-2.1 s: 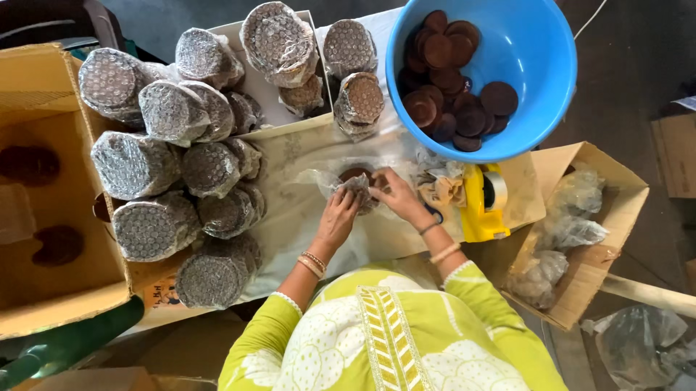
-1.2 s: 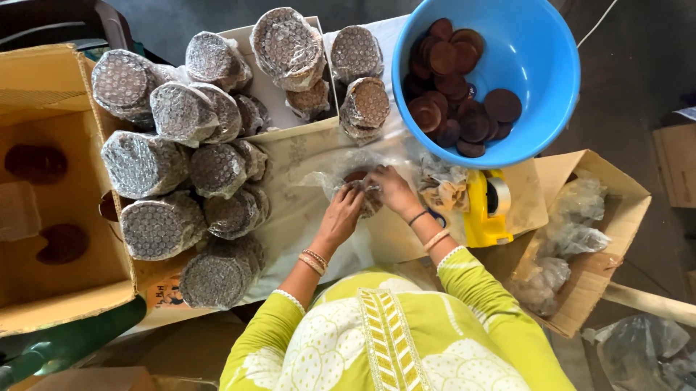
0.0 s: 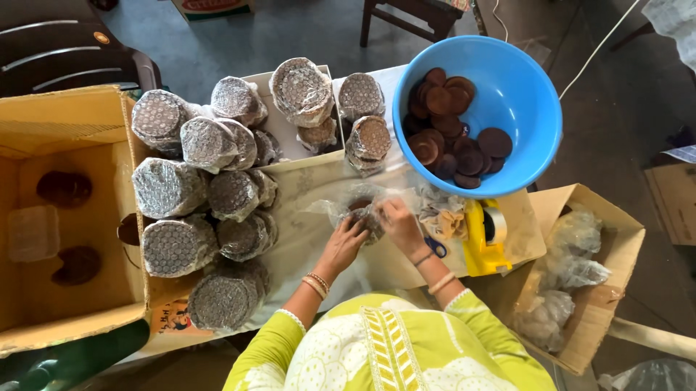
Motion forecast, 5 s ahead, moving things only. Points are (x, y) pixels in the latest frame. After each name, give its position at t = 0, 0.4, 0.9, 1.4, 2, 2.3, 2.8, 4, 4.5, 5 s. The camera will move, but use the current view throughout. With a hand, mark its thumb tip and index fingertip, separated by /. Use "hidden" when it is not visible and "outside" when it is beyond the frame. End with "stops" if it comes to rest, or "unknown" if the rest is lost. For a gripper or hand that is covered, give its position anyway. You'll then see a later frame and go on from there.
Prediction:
left hand: (359, 241)/(367, 231) (361, 241)/(366, 232) (338, 232)/(331, 227) (340, 200)/(336, 203) (343, 221)/(340, 219) (343, 213)/(341, 214) (361, 228)/(362, 218) (375, 239)/(378, 221) (373, 239)/(379, 215) (373, 240)/(373, 212)
right hand: (379, 215)/(378, 209) (374, 235)/(367, 211) (376, 232)/(371, 212) (375, 233)/(370, 211) (376, 233)/(372, 212) (378, 234)/(369, 207) (378, 230)/(372, 206) (400, 218)/(410, 207) (393, 218)/(402, 209) (382, 222)/(385, 209)

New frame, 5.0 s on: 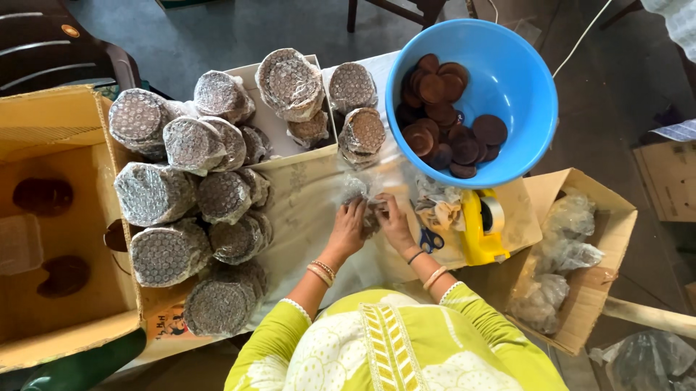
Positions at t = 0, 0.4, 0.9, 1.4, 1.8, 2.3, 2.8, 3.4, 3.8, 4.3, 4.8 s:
left hand: (367, 229)/(366, 201) (369, 231)/(366, 213) (369, 231)/(365, 210) (367, 232)/(365, 211) (368, 232)/(364, 216) (364, 234)/(363, 220) (347, 193)/(344, 184) (354, 216)/(359, 208) (360, 228)/(356, 208) (363, 229)/(355, 209) (354, 229)/(355, 207)
right hand: (376, 211)/(378, 198) (372, 206)/(374, 190) (374, 189)/(384, 175) (377, 193)/(376, 187) (374, 214)/(367, 205) (366, 227)/(364, 210) (361, 231)/(360, 210) (363, 232)/(362, 213) (363, 232)/(364, 212) (365, 232)/(358, 205) (365, 234)/(357, 207)

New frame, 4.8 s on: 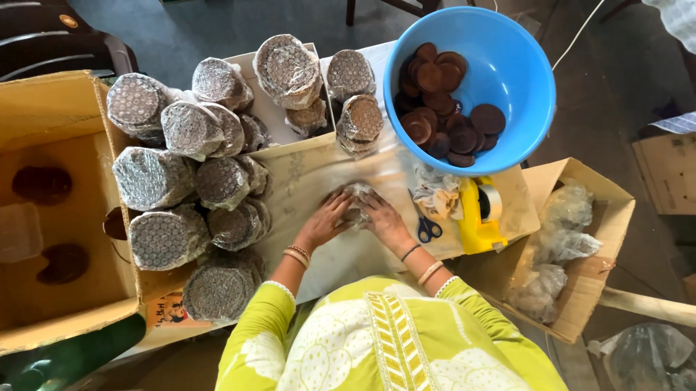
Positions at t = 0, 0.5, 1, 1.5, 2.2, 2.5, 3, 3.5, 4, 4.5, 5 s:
left hand: (352, 222)/(354, 199) (350, 226)/(351, 204) (355, 226)/(353, 205) (355, 225)/(355, 207) (355, 224)/(361, 203) (357, 224)/(361, 203) (358, 223)/(362, 201) (354, 224)/(364, 208) (353, 227)/(364, 212) (362, 223)/(369, 205) (364, 218)/(367, 200)
right hand: (364, 226)/(355, 199) (365, 224)/(358, 204) (372, 223)/(363, 205) (374, 216)/(362, 205) (378, 213)/(371, 205) (373, 210)/(371, 192) (370, 217)/(368, 199) (368, 218)/(369, 199) (435, 260)/(433, 251) (512, 244)/(511, 240) (498, 245)/(502, 246)

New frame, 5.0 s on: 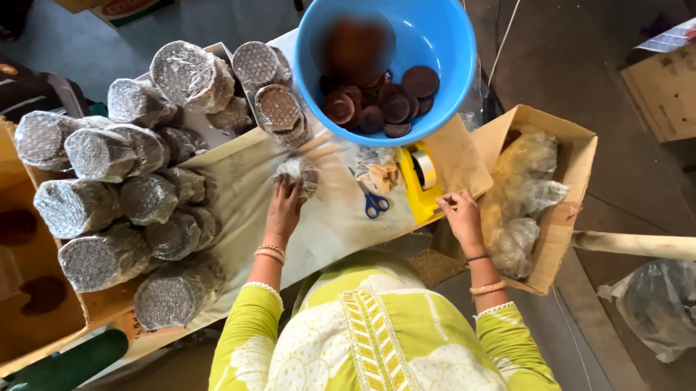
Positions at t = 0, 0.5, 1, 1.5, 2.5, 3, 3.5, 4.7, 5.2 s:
right hand: (439, 200)/(444, 200) (446, 210)/(446, 206) (446, 223)/(450, 214) (438, 219)/(439, 214) (344, 203)/(346, 199) (296, 176)/(298, 170) (303, 175)/(297, 146) (356, 201)/(358, 191) (445, 190)/(449, 193)

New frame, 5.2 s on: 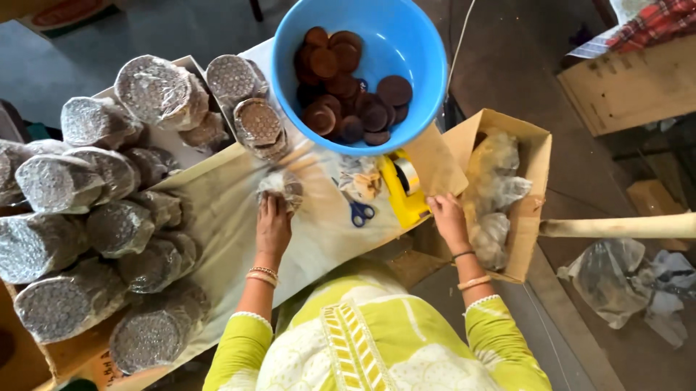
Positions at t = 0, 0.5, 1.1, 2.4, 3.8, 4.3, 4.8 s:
stack of brown discs in bubble wrap: (280, 191) (282, 193) (282, 193) (273, 199) (270, 203) (275, 199) (273, 198)
left hand: (291, 212)/(280, 196) (293, 212)/(282, 195) (292, 213)/(282, 196) (279, 225)/(273, 205) (283, 221)/(272, 211) (285, 225)/(267, 205) (280, 223)/(255, 200)
right hand: (429, 199)/(433, 202) (434, 209)/(436, 207) (435, 220)/(440, 214) (326, 225)/(327, 222) (268, 193)/(259, 176) (276, 194)/(269, 180) (288, 186)/(280, 175)

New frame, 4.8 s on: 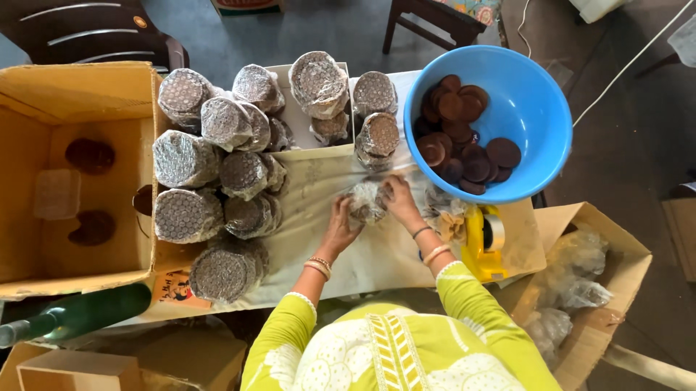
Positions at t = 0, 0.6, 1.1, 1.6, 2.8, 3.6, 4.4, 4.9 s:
stack of brown discs in bubble wrap: (368, 202) (375, 216) (365, 221) (374, 236) (342, 204) (331, 166) (319, 157) (301, 149)
left hand: (364, 226)/(354, 197) (361, 210)/(354, 196) (344, 204)/(350, 211) (357, 219)/(358, 225) (316, 200)/(323, 201) (305, 159)/(311, 161) (290, 150)/(300, 157) (286, 167)/(288, 162)
right hand: (382, 198)/(381, 185) (392, 199)/(375, 208) (400, 204)/(388, 203) (392, 216)/(387, 215) (390, 228)/(393, 209) stops

